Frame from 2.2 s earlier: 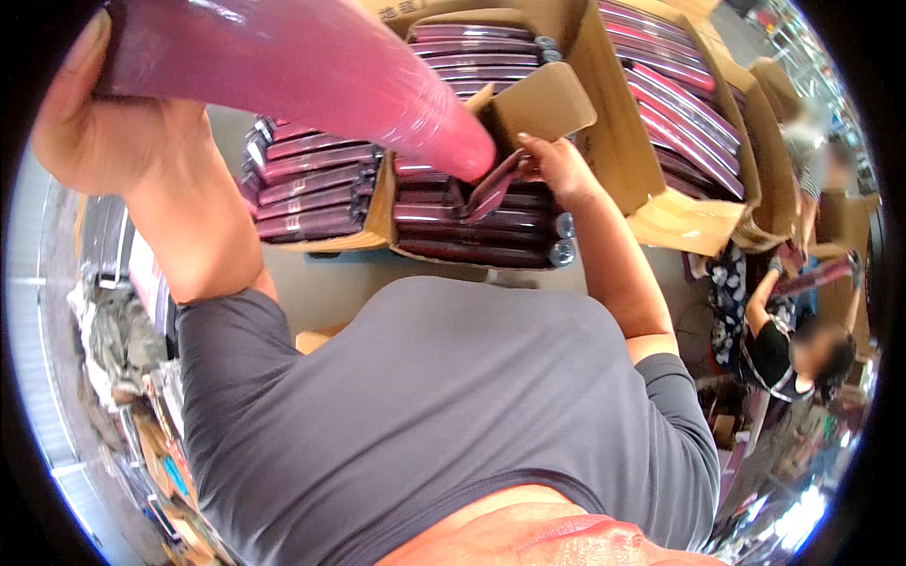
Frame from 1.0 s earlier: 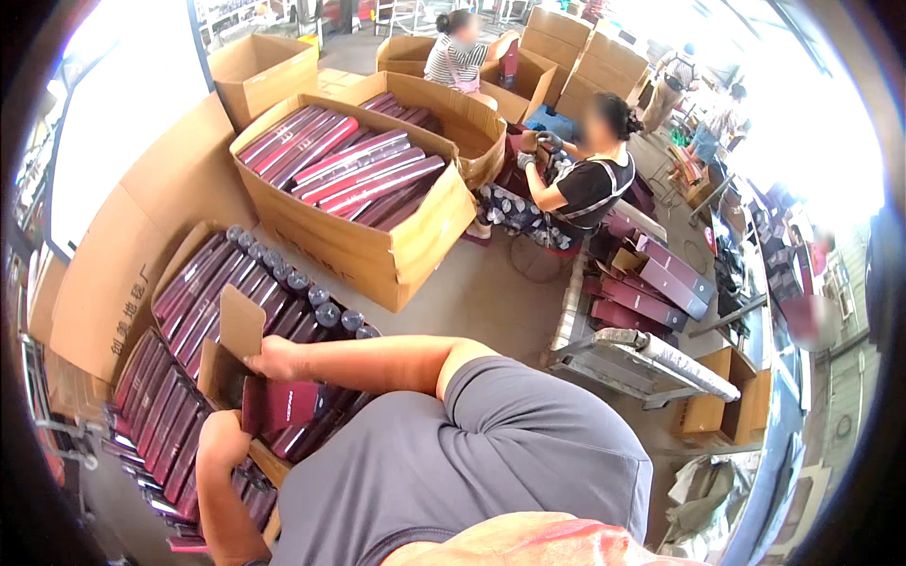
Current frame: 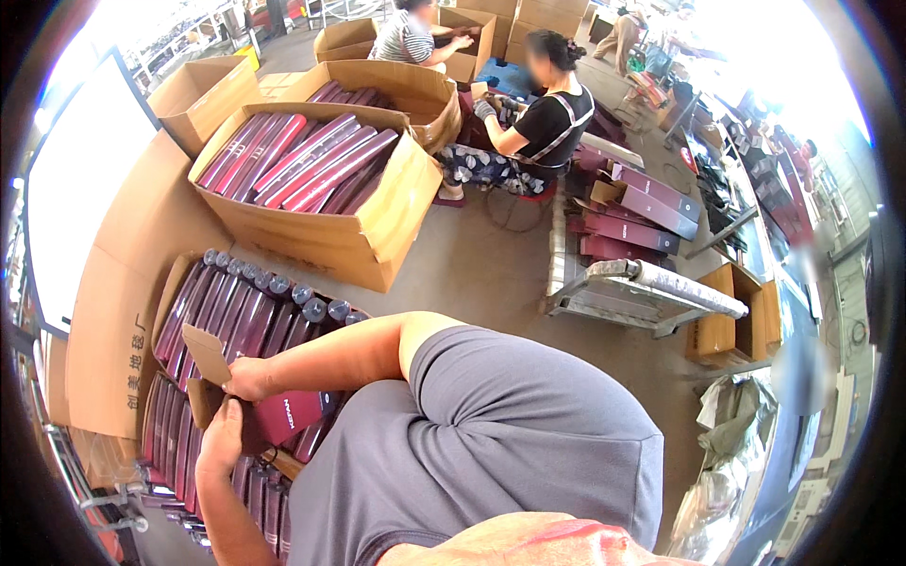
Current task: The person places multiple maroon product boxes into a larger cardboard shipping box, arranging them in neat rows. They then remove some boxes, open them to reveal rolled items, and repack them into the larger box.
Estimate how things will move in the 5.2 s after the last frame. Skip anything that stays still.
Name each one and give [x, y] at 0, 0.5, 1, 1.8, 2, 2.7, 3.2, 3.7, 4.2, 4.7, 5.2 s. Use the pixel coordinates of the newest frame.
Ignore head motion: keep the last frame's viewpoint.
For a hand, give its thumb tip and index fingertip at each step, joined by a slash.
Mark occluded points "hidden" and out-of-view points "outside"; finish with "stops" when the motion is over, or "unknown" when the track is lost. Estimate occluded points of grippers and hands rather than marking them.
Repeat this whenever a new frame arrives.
long maroon KEFAN product box: [262, 408] [257, 384] [260, 391] [247, 383] [253, 365] [252, 349] [261, 363] [267, 368] [260, 368] [258, 370] [265, 379]
plastic-wrapped maroon rolled mat: hidden hidden hidden hidden [238, 363] [245, 355] [252, 355] [259, 355] [267, 356] [253, 361] [268, 374]
left hand: [235, 401]/[235, 394] [257, 401]/[248, 386] [250, 388]/[238, 372] [215, 394]/[207, 382] [236, 383]/[224, 367] [240, 372]/[228, 372] [245, 366]/[227, 332] [210, 351]/[220, 335] [243, 367]/[210, 350] [240, 372]/[202, 360] [238, 386]/[220, 366]
right hand: [230, 384]/[239, 385] [238, 357]/[243, 364] [233, 358]/[244, 369] [251, 356]/[250, 366] [324, 315]/[322, 294] [294, 335]/[272, 298] [265, 348]/[248, 323] [263, 354]/[247, 309] [274, 338]/[255, 320] [279, 342]/[256, 320] [267, 327]/[259, 285]

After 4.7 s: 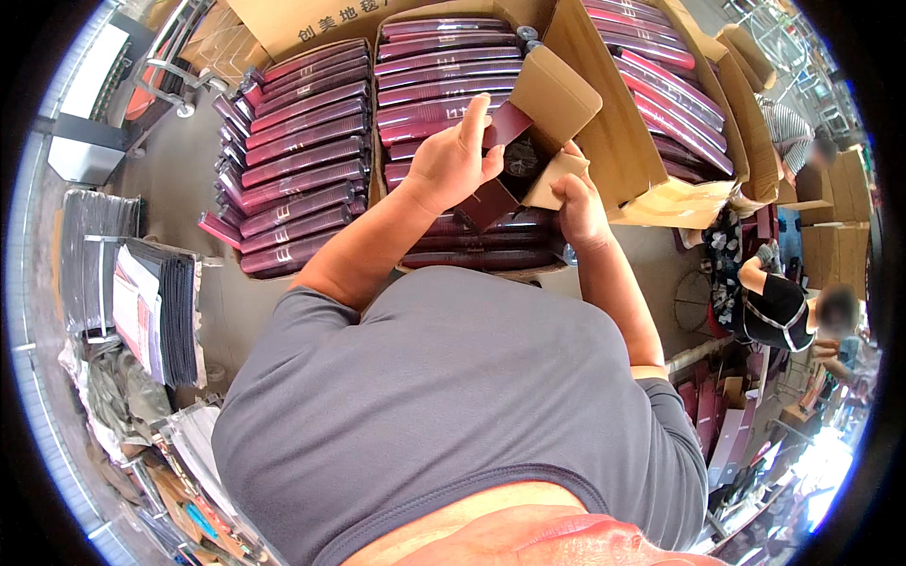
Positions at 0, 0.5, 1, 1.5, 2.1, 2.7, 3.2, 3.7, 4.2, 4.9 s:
long maroon KEFAN product box: [514, 170] [518, 188] [516, 194] [516, 170] [539, 181] [542, 188] [533, 186] [535, 163] [534, 187] [528, 182]
plastic-wrapped maroon rolled mat: [521, 160] [526, 189] hidden hidden [545, 182] [545, 176] [546, 172] [542, 156] [540, 178] [536, 170]
left hand: [499, 151]/[487, 99] [485, 157]/[496, 126] [501, 152]/[507, 139] [462, 133]/[476, 122] [494, 136]/[502, 118] [550, 175]/[558, 171] [526, 144]/[532, 143] [514, 88]/[520, 80] [508, 119]/[510, 111] [490, 157]/[495, 140]
right hand: [560, 181]/[557, 138] [580, 167]/[620, 140] [546, 168]/[547, 164] [533, 183]/[530, 174] [598, 184]/[597, 154] [592, 196]/[593, 174] [594, 195]/[587, 172] [587, 189]/[596, 153] [544, 183]/[576, 165] [550, 167]/[576, 155]

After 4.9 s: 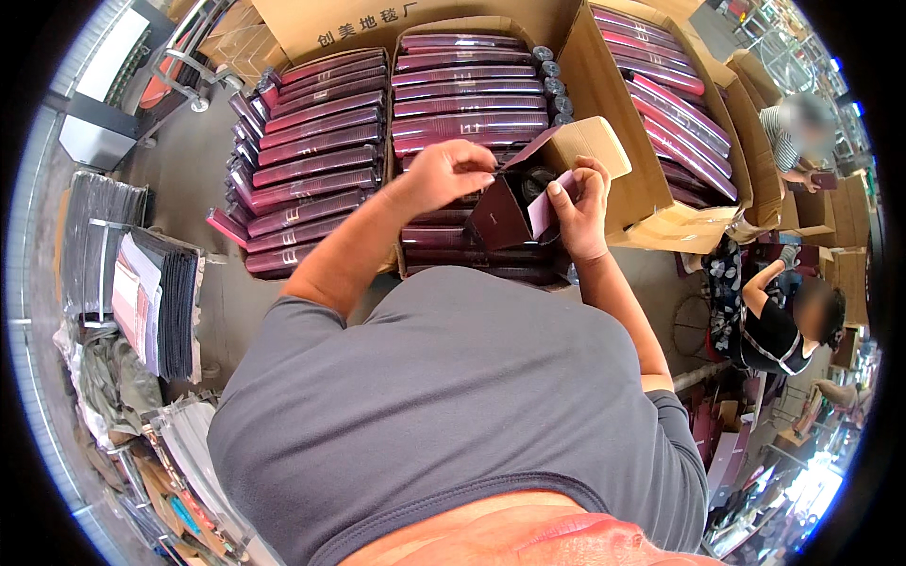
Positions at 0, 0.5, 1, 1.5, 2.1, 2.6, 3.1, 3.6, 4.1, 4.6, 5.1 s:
long maroon KEFAN product box: [524, 201] [523, 197] [516, 178] [507, 187] [510, 192] [509, 185] [518, 178] [513, 178] [515, 184] [526, 190] [531, 198]
left hand: [488, 175]/[494, 159] [505, 157]/[516, 140] [515, 154]/[523, 117] [492, 164]/[502, 138] [511, 202]/[523, 143] [507, 175]/[537, 175] [509, 179]/[539, 150] [504, 168]/[535, 132] [514, 173]/[541, 142] [539, 186]/[553, 182] [537, 197]/[559, 182]
right hand: [545, 187]/[572, 175] [537, 187]/[566, 176] [534, 158]/[579, 120] [531, 190]/[527, 137] [515, 223]/[533, 153] [522, 198]/[526, 148] [525, 196]/[544, 136] [533, 185]/[537, 139] [545, 185]/[544, 154] [567, 195]/[554, 167] [573, 192]/[556, 169]

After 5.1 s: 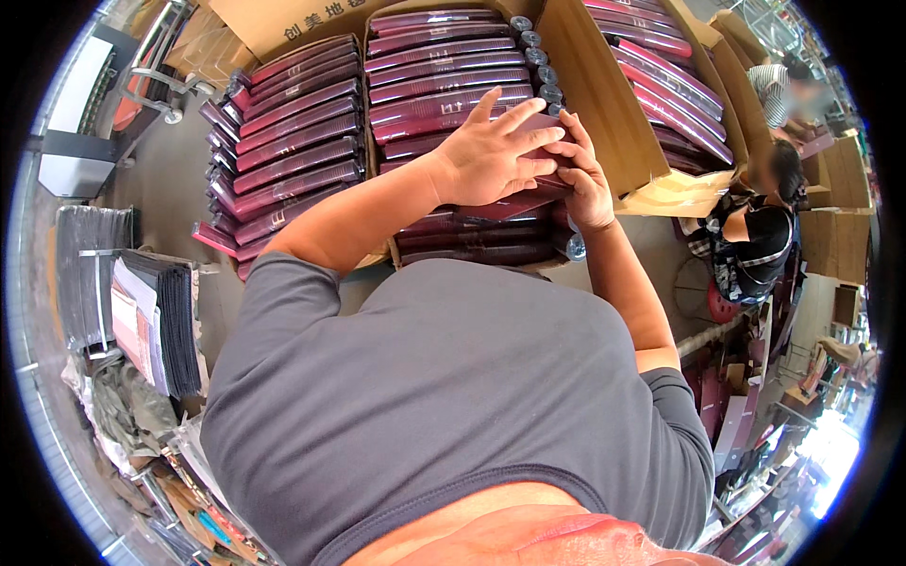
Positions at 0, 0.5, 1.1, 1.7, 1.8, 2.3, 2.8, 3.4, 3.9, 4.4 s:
long maroon KEFAN product box: [524, 181] [522, 180] [502, 142] [397, 127] [419, 110] [478, 93] [477, 106] stops
long maroon KEFAN product box: hidden hidden hidden [745, 390] [745, 390] [745, 390] [745, 390] [749, 382] [760, 328] [670, 233]
left hand: [531, 181]/[553, 164] [566, 127]/[563, 71] [477, 159]/[498, 92] [338, 59]/[347, 72] [341, 80]/[339, 90] [471, 181]/[463, 163] [460, 219]/[441, 211] [520, 250]/[503, 249] [506, 184]/[503, 176] [495, 206]/[499, 192]
right hand: [568, 172]/[548, 149] [559, 165]/[538, 141] [525, 139]/[521, 106] [602, 264]/[602, 269] [604, 241]/[606, 239] [484, 187]/[481, 169] [744, 351]/[744, 357] [738, 377]/[737, 380] [760, 346]/[761, 344] [737, 242]/[738, 240]

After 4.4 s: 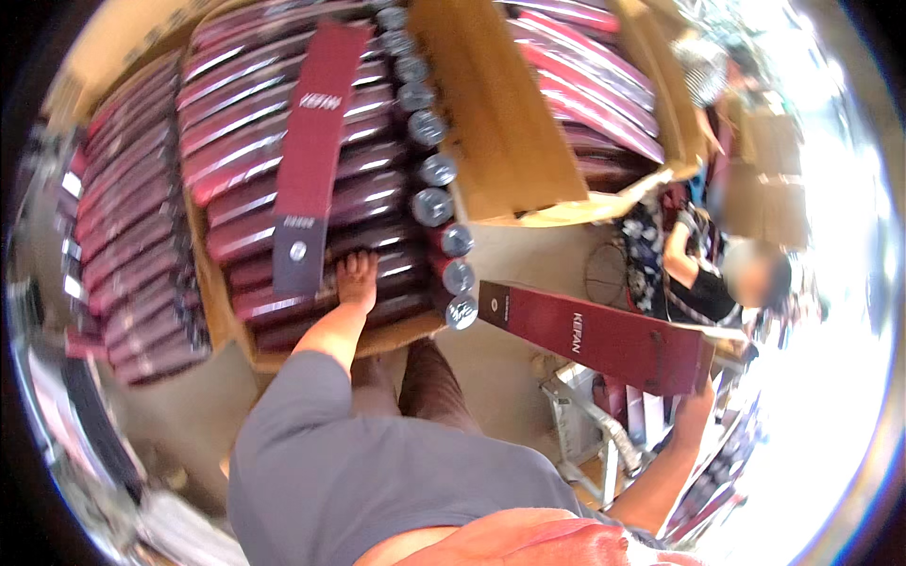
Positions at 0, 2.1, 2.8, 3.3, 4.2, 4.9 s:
long maroon KEFAN product box: [602, 340] outside outside [435, 417] [446, 406] [435, 389]
right hand: [689, 371]/[689, 359] [306, 542]/[234, 460] outside/[454, 514] [435, 328]/[439, 272] [473, 364]/[470, 319] [457, 342]/[463, 330]

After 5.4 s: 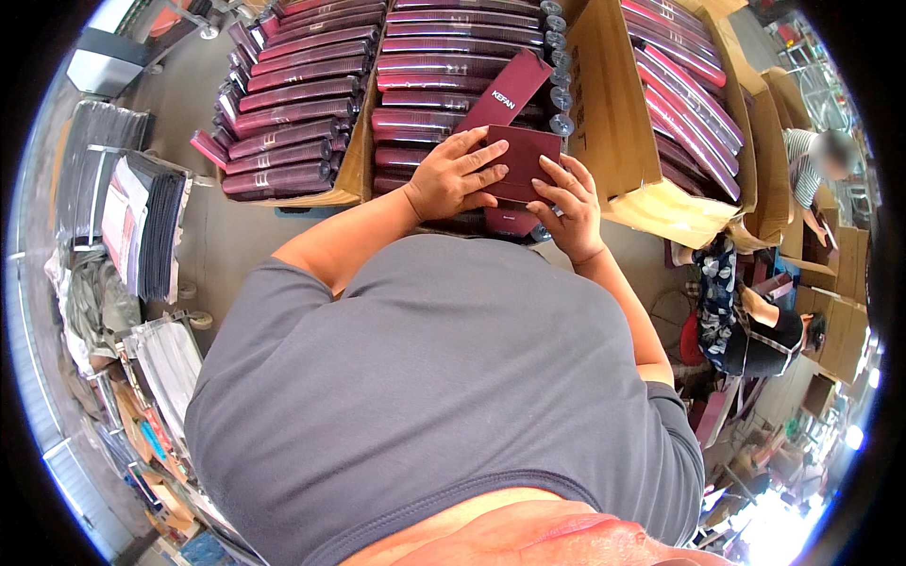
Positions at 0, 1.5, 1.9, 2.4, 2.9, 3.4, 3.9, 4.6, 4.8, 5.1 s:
long maroon KEFAN product box: [520, 175] [497, 172] [504, 174] [522, 181] [527, 181] [518, 191] [522, 185] [530, 186] [535, 183] [545, 178]
left hand: [497, 199]/[502, 170] [475, 184]/[498, 170] [482, 194]/[508, 179] [507, 202]/[527, 186] [509, 210]/[523, 146] [521, 196]/[544, 171] [528, 202]/[538, 180] [522, 197]/[533, 186] [516, 195]/[505, 120] [542, 216]/[521, 138]
right hand: [531, 204]/[538, 185] [520, 194]/[529, 177] [529, 186]/[537, 179] [545, 199]/[555, 196] [542, 203]/[547, 185] [535, 192]/[531, 125] [541, 199]/[535, 130] [541, 193]/[537, 143] [548, 211]/[544, 153] [585, 184]/[586, 133]

